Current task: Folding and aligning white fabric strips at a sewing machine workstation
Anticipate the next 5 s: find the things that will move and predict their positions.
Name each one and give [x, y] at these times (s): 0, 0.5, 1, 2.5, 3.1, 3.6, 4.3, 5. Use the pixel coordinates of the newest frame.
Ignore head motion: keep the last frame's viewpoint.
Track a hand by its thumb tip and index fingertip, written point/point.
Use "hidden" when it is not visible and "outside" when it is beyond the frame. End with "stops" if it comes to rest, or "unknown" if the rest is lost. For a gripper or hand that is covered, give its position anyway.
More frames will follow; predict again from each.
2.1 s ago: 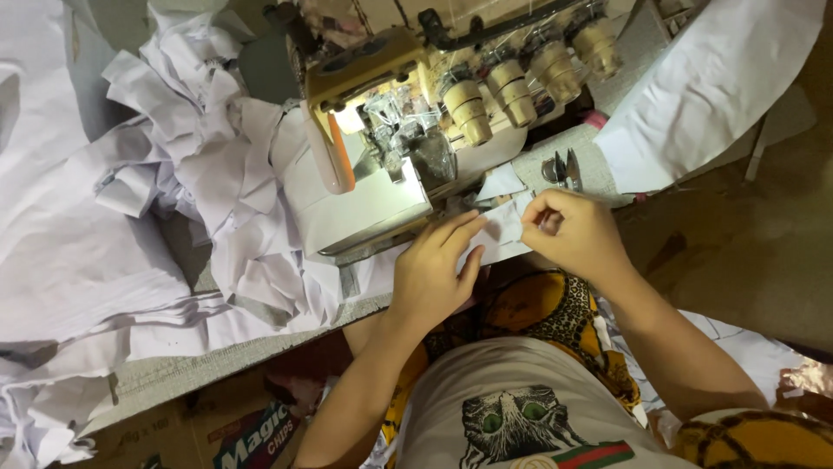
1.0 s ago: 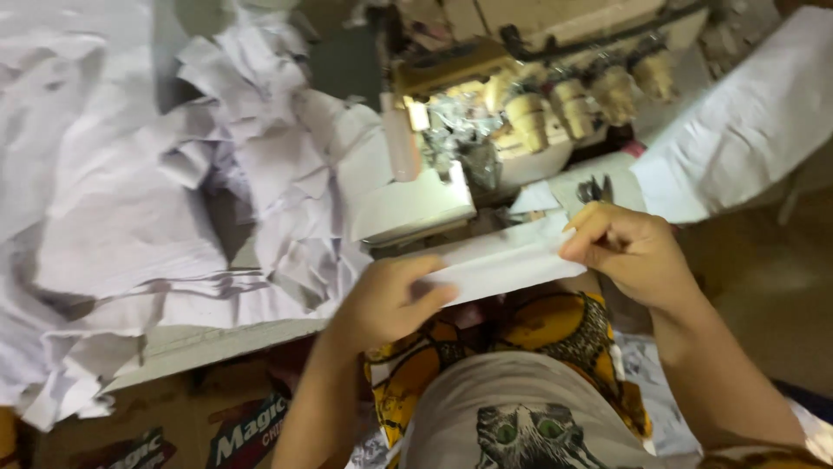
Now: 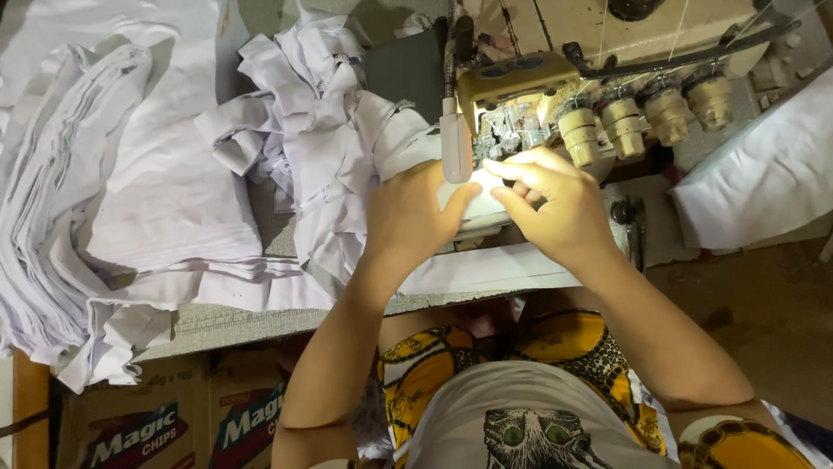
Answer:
white fabric strip: [469, 202] [469, 193] [474, 207] [397, 165] [402, 175] stops
left hand: [476, 190]/[444, 203] [475, 189]/[440, 206] [473, 219]/[485, 201] [458, 213]/[432, 157] [410, 241]/[384, 215] [562, 276]/[569, 253] [581, 250]/[578, 249] [583, 253]/[581, 256]
right hand: [498, 183]/[497, 169] [510, 196]/[512, 170] [512, 219]/[503, 208] [572, 227]/[594, 237] [621, 241]/[615, 237] [592, 258]/[598, 257] [595, 256]/[598, 235] [614, 247]/[606, 249]

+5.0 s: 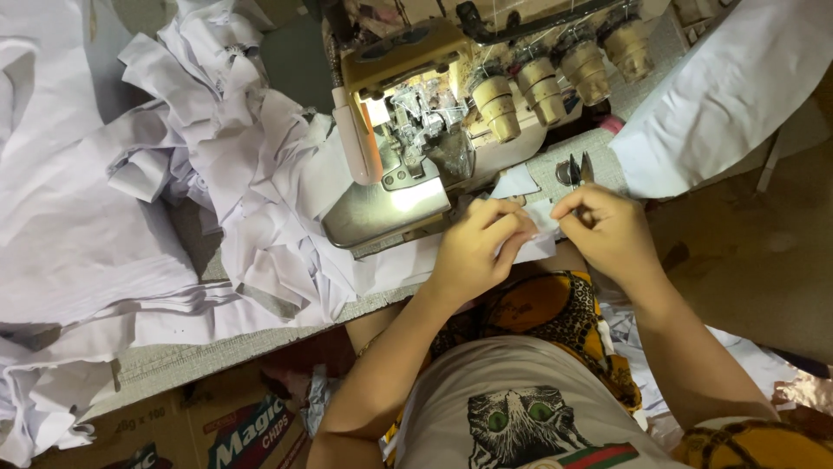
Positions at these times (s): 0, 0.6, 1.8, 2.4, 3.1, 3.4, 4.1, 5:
white fabric strip: [436, 254] [443, 265] [372, 207] stops
white fabric strip: hidden hidden [452, 251] [426, 264] [429, 262] [429, 261] [430, 262] [437, 280]
left hand: [530, 229]/[528, 232] [443, 289]/[448, 243] [434, 259]/[432, 227] [538, 222]/[526, 215] [528, 213]/[524, 220] [529, 217]/[522, 223] [530, 219]/[529, 216] [446, 278]/[449, 242]
right hand: [563, 214]/[556, 217] [485, 235]/[491, 243] [561, 194]/[563, 200] [557, 219]/[559, 217] [568, 203]/[562, 197] [561, 200]/[559, 194] [561, 202]/[562, 209] [481, 254]/[486, 253]

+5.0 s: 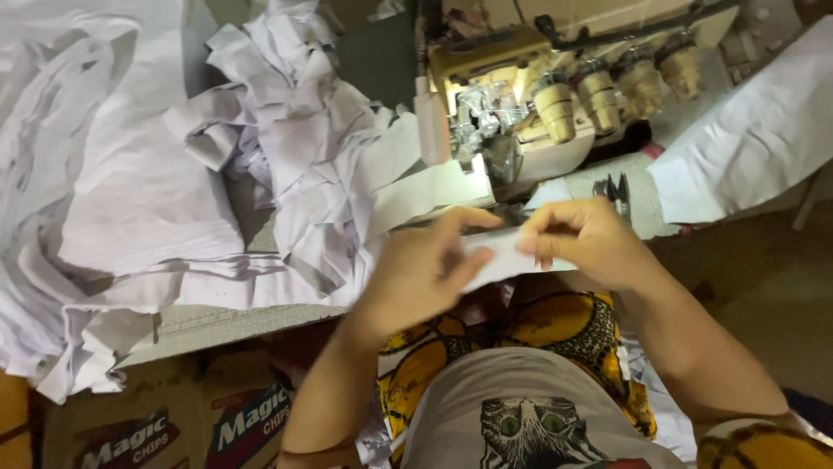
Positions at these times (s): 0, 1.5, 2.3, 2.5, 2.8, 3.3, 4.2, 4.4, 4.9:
white fabric strip: [484, 255] [433, 189] [436, 191] [436, 191] [435, 191] [372, 155] [380, 161] stops
white fabric strip: hidden [456, 247] [456, 247] [456, 247] [456, 247] [456, 247] [487, 244] [485, 245] [483, 249]
left hand: [491, 257]/[497, 225] [433, 186]/[418, 191] [459, 211]/[447, 170] [463, 209]/[444, 166] [459, 217]/[445, 172] [459, 192]/[417, 139] [507, 239]/[516, 218] [511, 243]/[518, 220] [509, 244]/[525, 221]
right hand: [519, 246]/[523, 246] [482, 183]/[490, 162] [485, 187]/[498, 181] [483, 181]/[509, 190] [482, 178]/[513, 192] [577, 205]/[591, 209] [587, 225]/[585, 228] [579, 225]/[589, 227] [571, 232]/[559, 236]

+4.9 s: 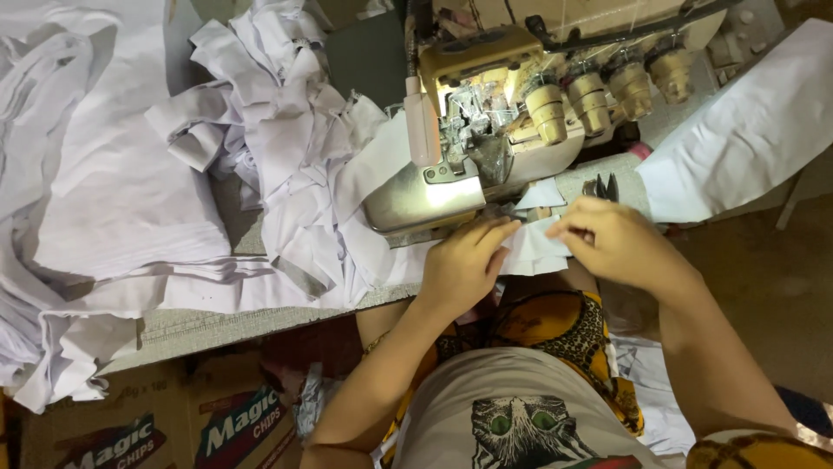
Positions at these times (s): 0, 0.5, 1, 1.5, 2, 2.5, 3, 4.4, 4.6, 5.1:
white fabric strip: [475, 253] [491, 258] [420, 206] [415, 198] [411, 196] [411, 196] [411, 196] hidden hidden hidden
white fabric strip: hidden hidden [471, 262] [471, 262] [454, 259] [458, 259] [497, 253] [431, 186] [432, 186] [433, 196]
left hand: [500, 246]/[517, 224] [502, 272]/[497, 268] [456, 239]/[453, 193] [469, 225]/[447, 172] [519, 249]/[530, 218] [537, 235]/[532, 226] [533, 242]/[533, 235] [443, 179]/[416, 194] [444, 180]/[415, 195] [449, 197]/[441, 193]
right hand: [562, 234]/[550, 238] [561, 258]/[552, 265] [479, 182]/[478, 160] [544, 195]/[547, 183] [567, 234]/[564, 230] [567, 225]/[563, 230] [568, 255]/[569, 244] [478, 175]/[488, 171] [475, 175]/[488, 173] [478, 196]/[489, 196]

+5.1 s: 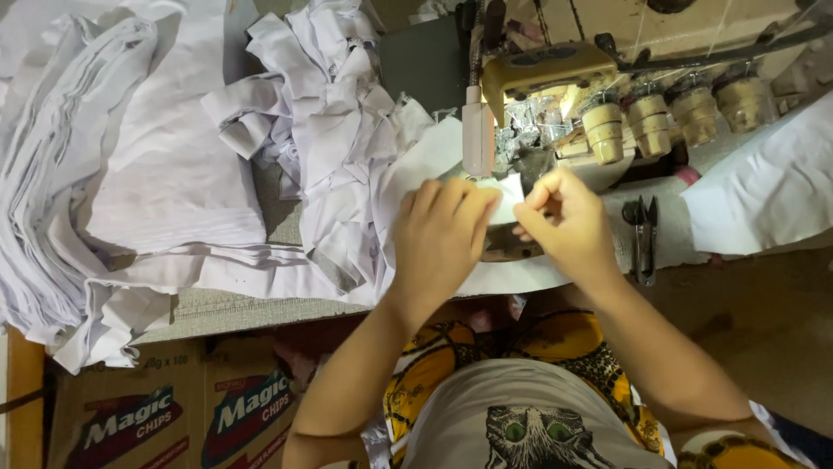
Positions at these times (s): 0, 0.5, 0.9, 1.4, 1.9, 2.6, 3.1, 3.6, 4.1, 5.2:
white fabric strip: [475, 201] [467, 200] [464, 198] [407, 144] [420, 162] stops
white fabric strip: [501, 278] [501, 278] [501, 278] [501, 278] [500, 276] [466, 214] [464, 256] [448, 255] [431, 256] [449, 308]
heap of sewn white strips: [329, 134] [329, 134] [329, 134] [329, 134] [329, 134] [329, 134] [329, 134] [334, 151] [329, 142] [328, 149]
left hand: [493, 204]/[485, 199] [488, 214]/[488, 181] [487, 215]/[485, 178] [477, 189]/[450, 135] [466, 232]/[455, 221] [463, 221]/[465, 214] [470, 266]/[477, 259] [432, 289]/[432, 271] [381, 269]/[383, 263] [437, 304]/[457, 297]
right hand: [519, 205]/[531, 206] [518, 199]/[532, 186] [515, 189]/[544, 206] [572, 218]/[580, 218] [592, 258]/[591, 263] [508, 189]/[522, 177] [547, 204]/[543, 194] [499, 269]/[503, 245] [518, 253]/[518, 246] [467, 316]/[461, 298]

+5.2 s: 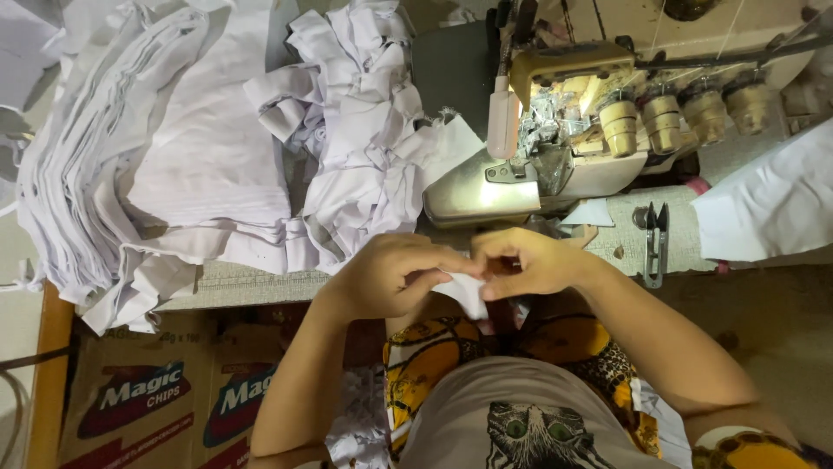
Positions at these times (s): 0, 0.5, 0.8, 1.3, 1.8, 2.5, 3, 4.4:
white fabric strip: [462, 289] [468, 201] [467, 197] [467, 194] [468, 202] [468, 186] stops
bundle of long white fabric strips: [215, 246] [215, 246] [215, 246] [215, 246] [215, 246] [215, 246] [211, 259] [344, 175]
left hand: [454, 275]/[474, 270] [384, 192]/[416, 200] [498, 267]/[512, 207] [525, 256]/[531, 201] [511, 247]/[520, 206] [520, 238]/[519, 187] [208, 283]/[224, 235] [363, 172]/[336, 145]
right hand: [480, 296]/[475, 279] [526, 207]/[524, 204] [518, 224]/[515, 206] [546, 217]/[535, 194] [554, 199]/[537, 185] [546, 209]/[549, 190] [541, 244]/[548, 242] [534, 247]/[542, 244]

